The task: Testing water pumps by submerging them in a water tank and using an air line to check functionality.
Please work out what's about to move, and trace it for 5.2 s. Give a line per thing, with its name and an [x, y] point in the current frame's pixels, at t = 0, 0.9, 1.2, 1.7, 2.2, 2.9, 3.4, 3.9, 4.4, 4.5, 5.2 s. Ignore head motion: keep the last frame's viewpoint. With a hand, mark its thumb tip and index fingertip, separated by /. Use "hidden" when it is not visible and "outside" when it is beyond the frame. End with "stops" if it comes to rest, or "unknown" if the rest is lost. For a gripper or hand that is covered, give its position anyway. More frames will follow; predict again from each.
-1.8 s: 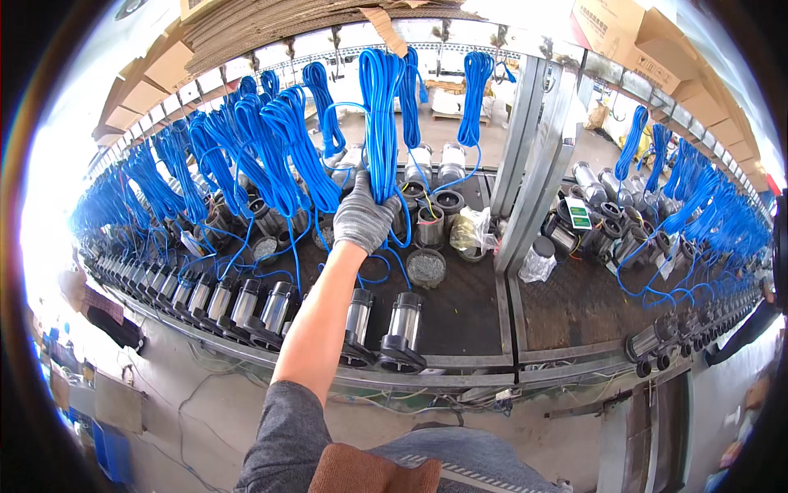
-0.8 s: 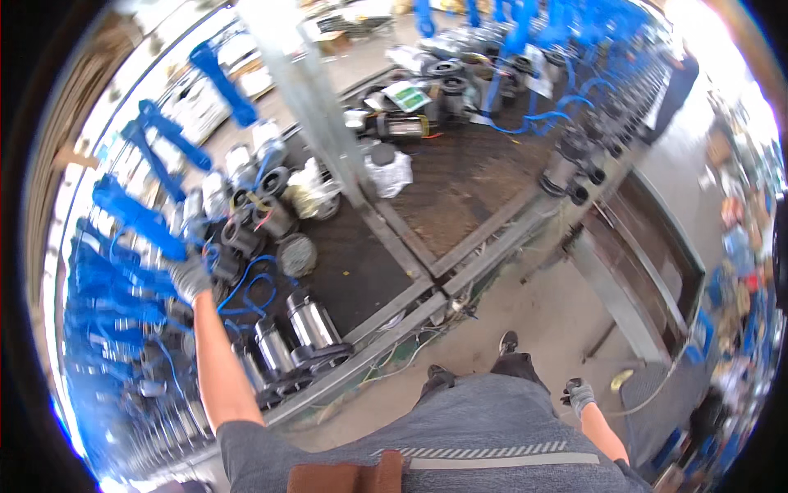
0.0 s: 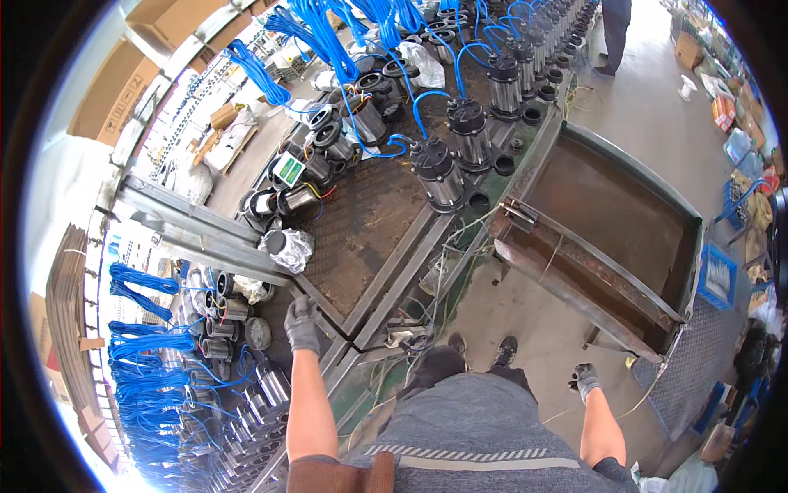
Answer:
steel and black water pump with blue cord: [440, 176] [437, 166] [477, 182] [569, 278] [576, 280] [567, 270] [568, 268] [564, 268] [565, 270] [566, 269] [574, 277]
metal tube fitting with brass tip: hidden hidden hidden hidden hidden [660, 345] [626, 315] [616, 301] [614, 306] [614, 306] [618, 312]
left hand: [302, 297]/[305, 297] [402, 132]/[414, 158] [426, 138]/[437, 177] [506, 223]/[516, 242] [522, 244]/[516, 252] [544, 263]/[530, 245] [548, 263]/[533, 242] [542, 262]/[529, 243] [542, 263]/[527, 243] [544, 263]/[529, 244] [554, 271]/[534, 244]
right hand: [576, 365]/[576, 364] [573, 410]/[573, 412] [558, 282]/[566, 272] [614, 291]/[618, 277] [612, 282]/[625, 275] [654, 354]/[657, 366] [632, 325]/[634, 322] [621, 306]/[622, 298] [627, 307]/[618, 317] [629, 304]/[616, 318] [631, 310]/[621, 317]

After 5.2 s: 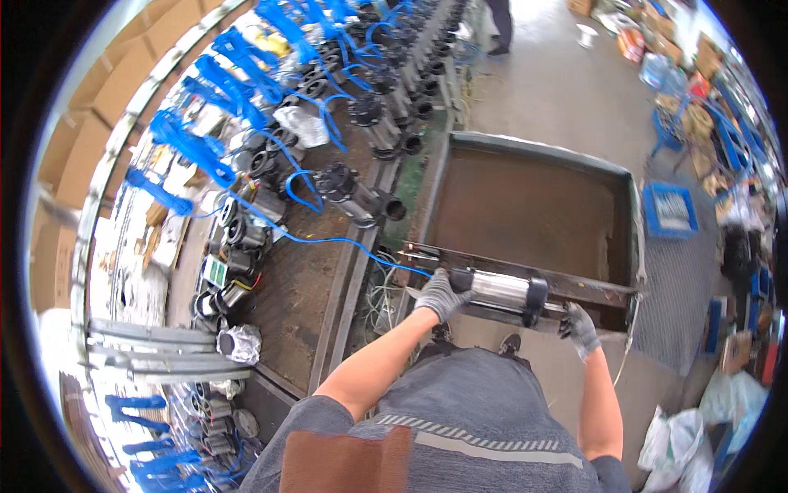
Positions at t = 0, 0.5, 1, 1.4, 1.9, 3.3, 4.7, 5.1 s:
steel and black water pump with blue cord: [499, 291] [501, 290] [501, 289] [502, 288] [505, 289] [490, 289] [485, 286] [481, 287]
left hand: [473, 295]/[446, 275] [474, 294]/[449, 278] [472, 292]/[448, 277] [473, 292]/[449, 277] [475, 293]/[451, 279] [464, 294]/[442, 278] [462, 291]/[439, 273] [457, 291]/[438, 275]
right hand: [570, 301]/[562, 310] [574, 294]/[569, 310] [567, 302]/[560, 300] [568, 295]/[560, 300] [567, 293]/[562, 304] [557, 312]/[556, 299] [546, 302]/[544, 312] [550, 297]/[548, 299]

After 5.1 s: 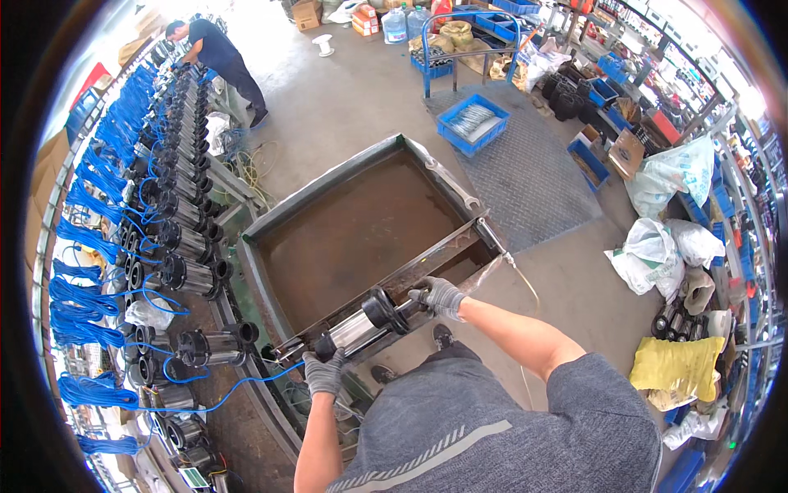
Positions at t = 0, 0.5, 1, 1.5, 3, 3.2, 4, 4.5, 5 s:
metal air nozzle with hose: [495, 239] [495, 238] [464, 217] [450, 303] [482, 228] [493, 236] [498, 241] stops
left hand: [341, 350]/[320, 350] [340, 347]/[318, 348] [335, 357]/[314, 358] [340, 353]/[319, 353] [339, 354]/[316, 357] [343, 350]/[320, 354] [290, 345]/[293, 347] [305, 356]/[309, 356] [304, 354]/[309, 354]
right hand: [409, 292]/[412, 293] [498, 250]/[510, 239] [455, 215]/[458, 218] [432, 277]/[429, 286] [482, 221]/[486, 220] [479, 218]/[485, 220] [371, 283]/[372, 278] [376, 280]/[378, 276] [378, 280]/[380, 277]

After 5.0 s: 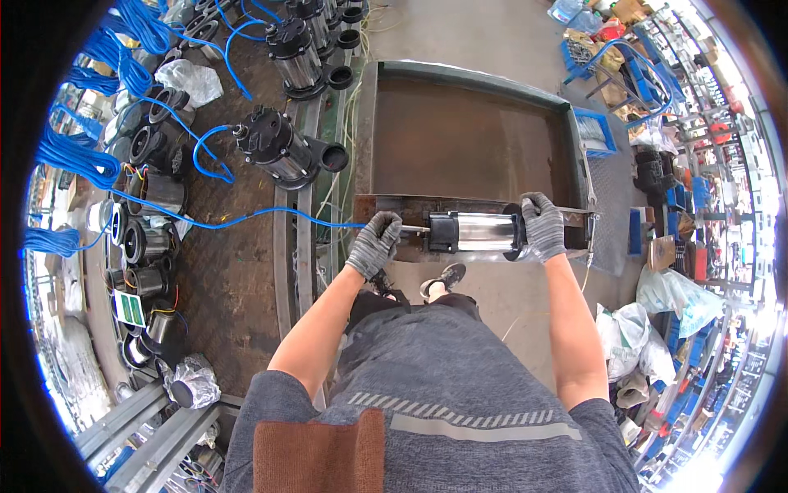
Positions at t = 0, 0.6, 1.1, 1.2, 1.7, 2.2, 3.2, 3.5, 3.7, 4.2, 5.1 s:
metal air nozzle with hose: [592, 237] [592, 237] [592, 237] [592, 237] [592, 237] [592, 237] [592, 237] [592, 237] [592, 237] [583, 236] [411, 276]
left hand: [399, 220]/[400, 223] [390, 231]/[390, 215] [394, 225]/[398, 217] [399, 233]/[401, 215] [387, 226]/[384, 211] [391, 226]/[395, 220] [391, 238]/[392, 228] [382, 225]/[373, 222] [372, 225]/[365, 219] [374, 252]/[360, 232] [367, 216]/[375, 224]
right hand: [524, 201]/[522, 200] [522, 204]/[520, 203] [520, 202]/[517, 201] [520, 201]/[518, 200] [516, 200]/[515, 198] [518, 202]/[516, 202] [522, 206]/[520, 206] [516, 201]/[514, 202] [511, 199]/[510, 199] [590, 244]/[593, 245] [482, 257]/[482, 244]

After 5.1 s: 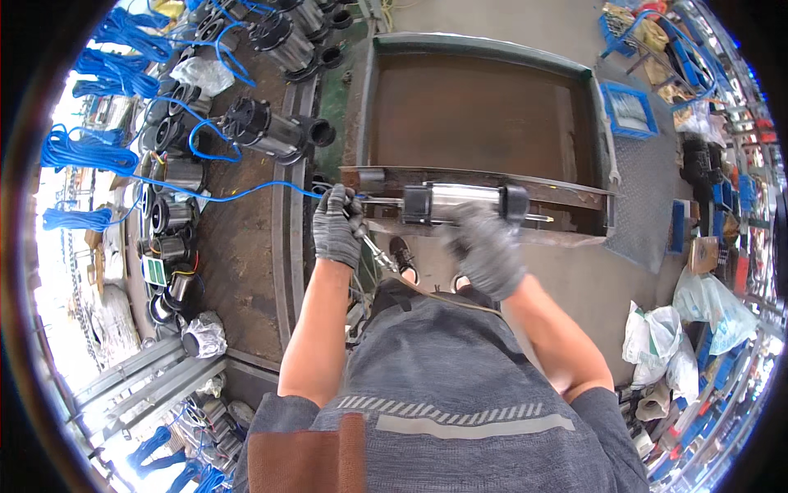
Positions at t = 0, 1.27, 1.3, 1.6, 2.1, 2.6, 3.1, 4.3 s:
steel and black water pump with blue cord: [465, 203] [461, 205] [462, 205] [464, 205] [474, 203] [474, 203] [474, 203] [496, 132]
metal air nozzle with hose: [373, 246] [350, 237] [350, 237] [349, 236] [504, 210] [603, 222] [615, 217] [615, 217]
left hand: [339, 186]/[346, 195] [363, 186]/[365, 196] [363, 185]/[365, 195] [354, 184]/[358, 194] [493, 143]/[501, 150] [364, 207]/[366, 202] [323, 196]/[318, 182] [405, 136]/[397, 141]
right hand: [446, 231]/[446, 217] [504, 183]/[504, 176] [504, 183]/[503, 176] [502, 184]/[503, 175] [506, 256]/[509, 237] [601, 246]/[605, 246] [566, 209]/[573, 192] [529, 116]/[532, 112]

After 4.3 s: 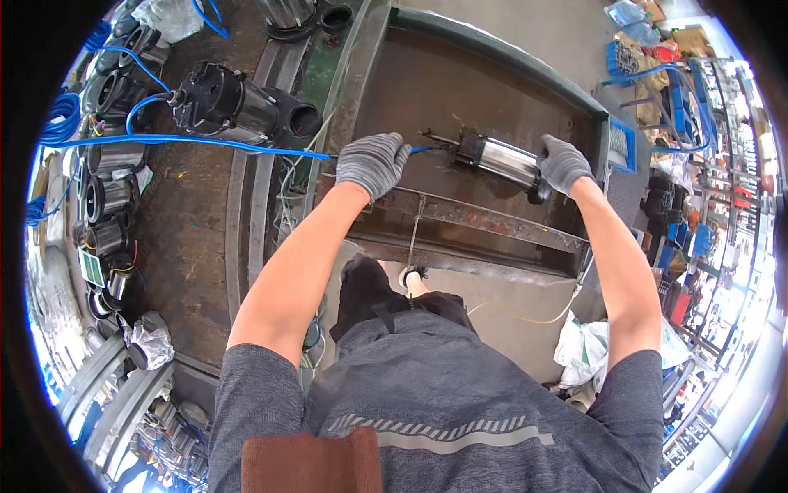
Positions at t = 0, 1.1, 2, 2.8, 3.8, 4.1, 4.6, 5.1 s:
steel and black water pump with blue cord: [505, 161] [477, 152] [473, 153] [471, 154] [470, 159] stops
left hand: [406, 145]/[393, 147] [387, 139]/[371, 139] [374, 131]/[355, 132] stops
right hand: [543, 154]/[545, 147] [570, 199]/[572, 199] [571, 196]/[570, 201] unknown

